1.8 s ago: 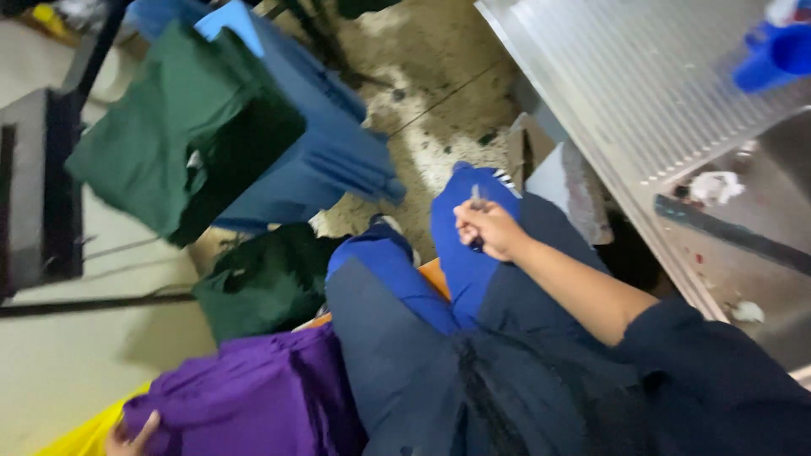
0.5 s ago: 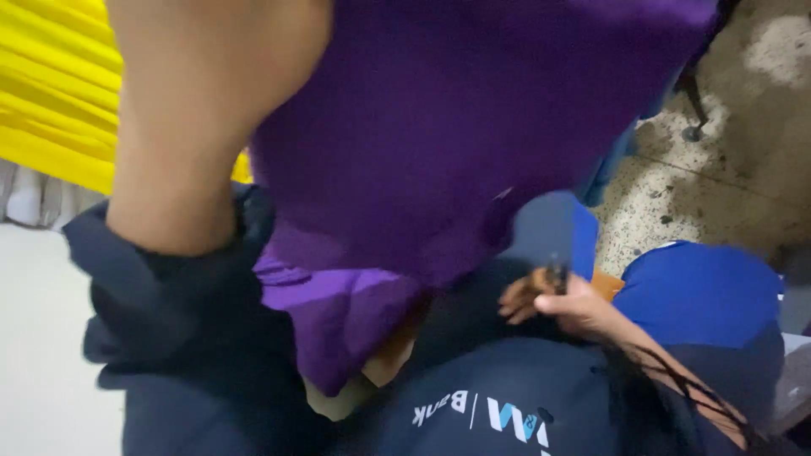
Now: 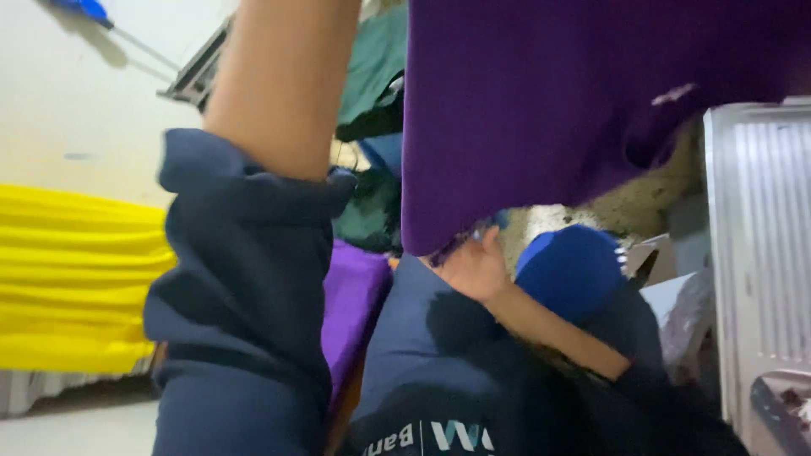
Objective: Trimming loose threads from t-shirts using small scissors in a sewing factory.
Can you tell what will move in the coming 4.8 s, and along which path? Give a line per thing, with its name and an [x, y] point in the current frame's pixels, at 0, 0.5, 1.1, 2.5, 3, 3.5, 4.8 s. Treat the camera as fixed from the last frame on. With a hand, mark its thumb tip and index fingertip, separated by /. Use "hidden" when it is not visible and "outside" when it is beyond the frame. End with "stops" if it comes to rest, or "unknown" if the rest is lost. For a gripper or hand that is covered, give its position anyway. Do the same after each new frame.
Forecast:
small blue-handled thread snips: [482, 229] hidden hidden [547, 293] [602, 296] [576, 292] [464, 266]
small bunch of purple t-shirts: [558, 89] [592, 62] [475, 141] [487, 304] [487, 304] [493, 304] [514, 293]
large stack of purple t-shirts: [348, 317] [348, 317] [348, 317] [255, 326] [257, 308] stops
right hand: [499, 222]/[445, 211] [565, 266]/[528, 271] [627, 187]/[616, 191] [520, 299]/[543, 311] [569, 294]/[590, 310] [541, 294]/[565, 306] [437, 266]/[449, 268]

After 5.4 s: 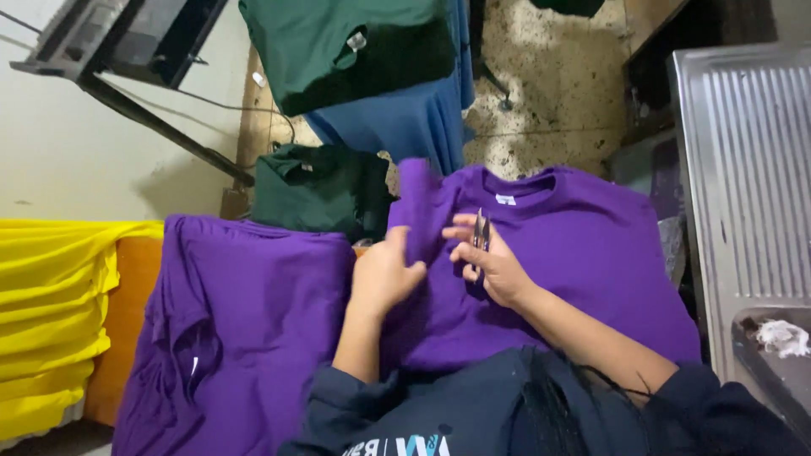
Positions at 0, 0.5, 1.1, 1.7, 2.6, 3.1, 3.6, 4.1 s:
small blue-handled thread snips: [480, 241] [489, 241] [502, 240] [595, 276] [692, 314] [706, 266] [488, 268] [507, 267]
small bunch of purple t-shirts: [539, 269] [537, 256] [497, 270] [499, 269] [506, 266] [516, 270] [528, 265] [515, 260]
large stack of purple t-shirts: [234, 336] [234, 336] [234, 336] [220, 355] [207, 362] [223, 350] stops
left hand: [420, 265]/[406, 234] [386, 209]/[430, 215] [311, 260]/[280, 244] [336, 274]/[339, 255] [366, 245]/[325, 251] [425, 282]/[432, 240] [459, 292]/[462, 281] [477, 288]/[472, 281]
right hand: [453, 248]/[457, 220] [487, 268]/[483, 241] [501, 259]/[478, 223] [641, 268]/[643, 252] [667, 307]/[676, 310] [678, 262]/[679, 257] [476, 284]/[472, 260] [490, 289]/[488, 284]

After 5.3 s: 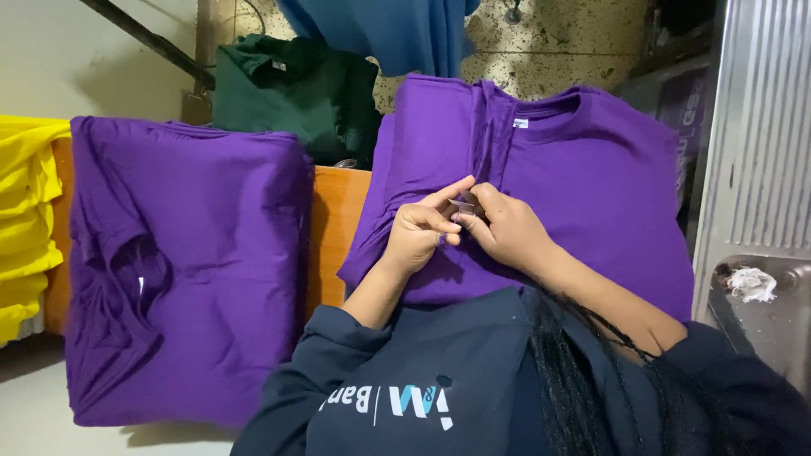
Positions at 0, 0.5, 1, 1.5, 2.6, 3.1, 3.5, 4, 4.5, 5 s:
small blue-handled thread snips: [466, 206] [470, 204] [500, 203] [513, 208] [484, 217] [489, 201] [509, 200] [503, 198] [516, 195] [518, 202]
small bunch of purple t-shirts: [532, 196] [532, 195] [522, 192] [545, 192] [548, 192] [540, 192] [526, 199] [549, 192] stops
left hand: [462, 243]/[458, 227] [455, 239]/[453, 229] [464, 230]/[470, 202] [467, 198]/[473, 191] [472, 237]/[464, 226] [453, 230]/[444, 205] [415, 196]/[415, 181] [464, 193]/[466, 193] [468, 196]/[470, 197] [486, 205]/[492, 194]
right hand: [460, 217]/[472, 199] [466, 213]/[475, 202] [485, 227]/[494, 212] [487, 214]/[491, 212] [475, 232]/[483, 210] [481, 215]/[490, 201] [493, 203]/[495, 200] [481, 205]/[485, 189] [487, 197]/[486, 196] [488, 200]/[486, 202]

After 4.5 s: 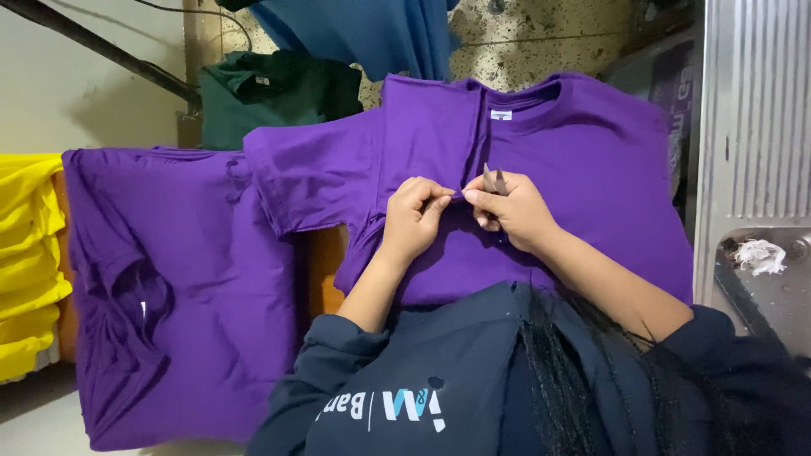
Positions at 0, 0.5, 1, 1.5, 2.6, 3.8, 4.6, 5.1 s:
small blue-handled thread snips: [497, 189] [497, 196] [468, 203] [465, 201] [491, 191] [474, 204] [489, 179] [489, 190]
small bunch of purple t-shirts: [532, 181] [527, 184] [530, 185] [534, 186] [526, 185] [534, 187] [531, 186] [516, 189]
left hand: [448, 194]/[450, 195] [467, 202]/[470, 191] [445, 208]/[438, 206] [455, 219]/[447, 215] [466, 201]/[464, 187] [456, 212]/[449, 206] [419, 202]/[412, 182] [444, 212]/[448, 190]
right hand: [468, 194]/[467, 192] [467, 197]/[466, 199] [460, 213]/[465, 189] [456, 213]/[465, 194] [476, 202]/[474, 189] [466, 215]/[470, 189] [478, 188]/[492, 176] [475, 201]/[474, 186]

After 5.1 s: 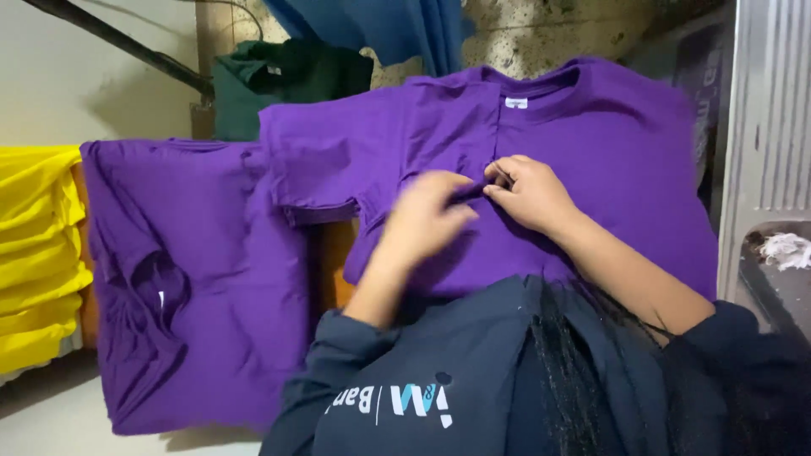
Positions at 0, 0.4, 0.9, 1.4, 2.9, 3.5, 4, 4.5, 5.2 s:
small blue-handled thread snips: [503, 179] [502, 178] [507, 199] [481, 196] [696, 225] [737, 237] hidden hidden hidden
small bunch of purple t-shirts: [532, 177] [547, 176] [553, 175] [553, 177] [533, 193] [574, 213] [573, 186] [567, 167] [546, 186]
left hand: [457, 201]/[461, 179] [466, 178]/[461, 170] [467, 197]/[463, 187] [467, 221]/[466, 206] [433, 176]/[407, 144] [451, 159]/[451, 134] [635, 149]/[653, 142] [601, 133]/[587, 128] [548, 153]/[572, 119]
right hand: [489, 190]/[488, 175] [490, 187]/[489, 181] [485, 215]/[484, 193] [473, 210]/[482, 189] [694, 231]/[694, 203] [744, 202]/[720, 203] [701, 161]/[708, 161] [667, 169]/[661, 157] [629, 140]/[608, 136]

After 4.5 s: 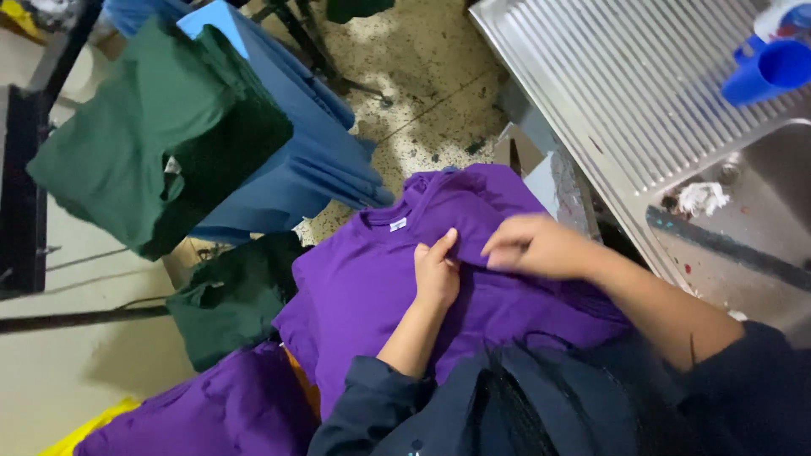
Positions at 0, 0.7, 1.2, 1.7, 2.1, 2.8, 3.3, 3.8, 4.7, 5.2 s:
small blue-handled thread snips: hidden hidden [674, 202] hidden hidden [522, 241] [510, 305] [496, 312] [491, 316] [475, 317]
small bunch of purple t-shirts: [437, 279] [443, 288] [457, 273] [463, 285] [459, 280] [442, 295] [428, 296] stops
left hand: [454, 232]/[445, 232] [428, 265]/[431, 230] [476, 256]/[473, 221] [500, 272]/[500, 237] [501, 268]/[502, 233] [439, 249]/[444, 235] [473, 282]/[454, 264] [464, 282]/[456, 273] [448, 286]/[443, 286] [448, 290]/[443, 278]
right hand: [492, 259]/[487, 248] [480, 224]/[468, 224] [663, 225]/[659, 216] [555, 238]/[551, 232] [580, 244]/[577, 232] [510, 245]/[486, 246] [504, 272]/[480, 297] [488, 289]/[474, 311] [478, 293]/[468, 313] [462, 292]/[455, 311]

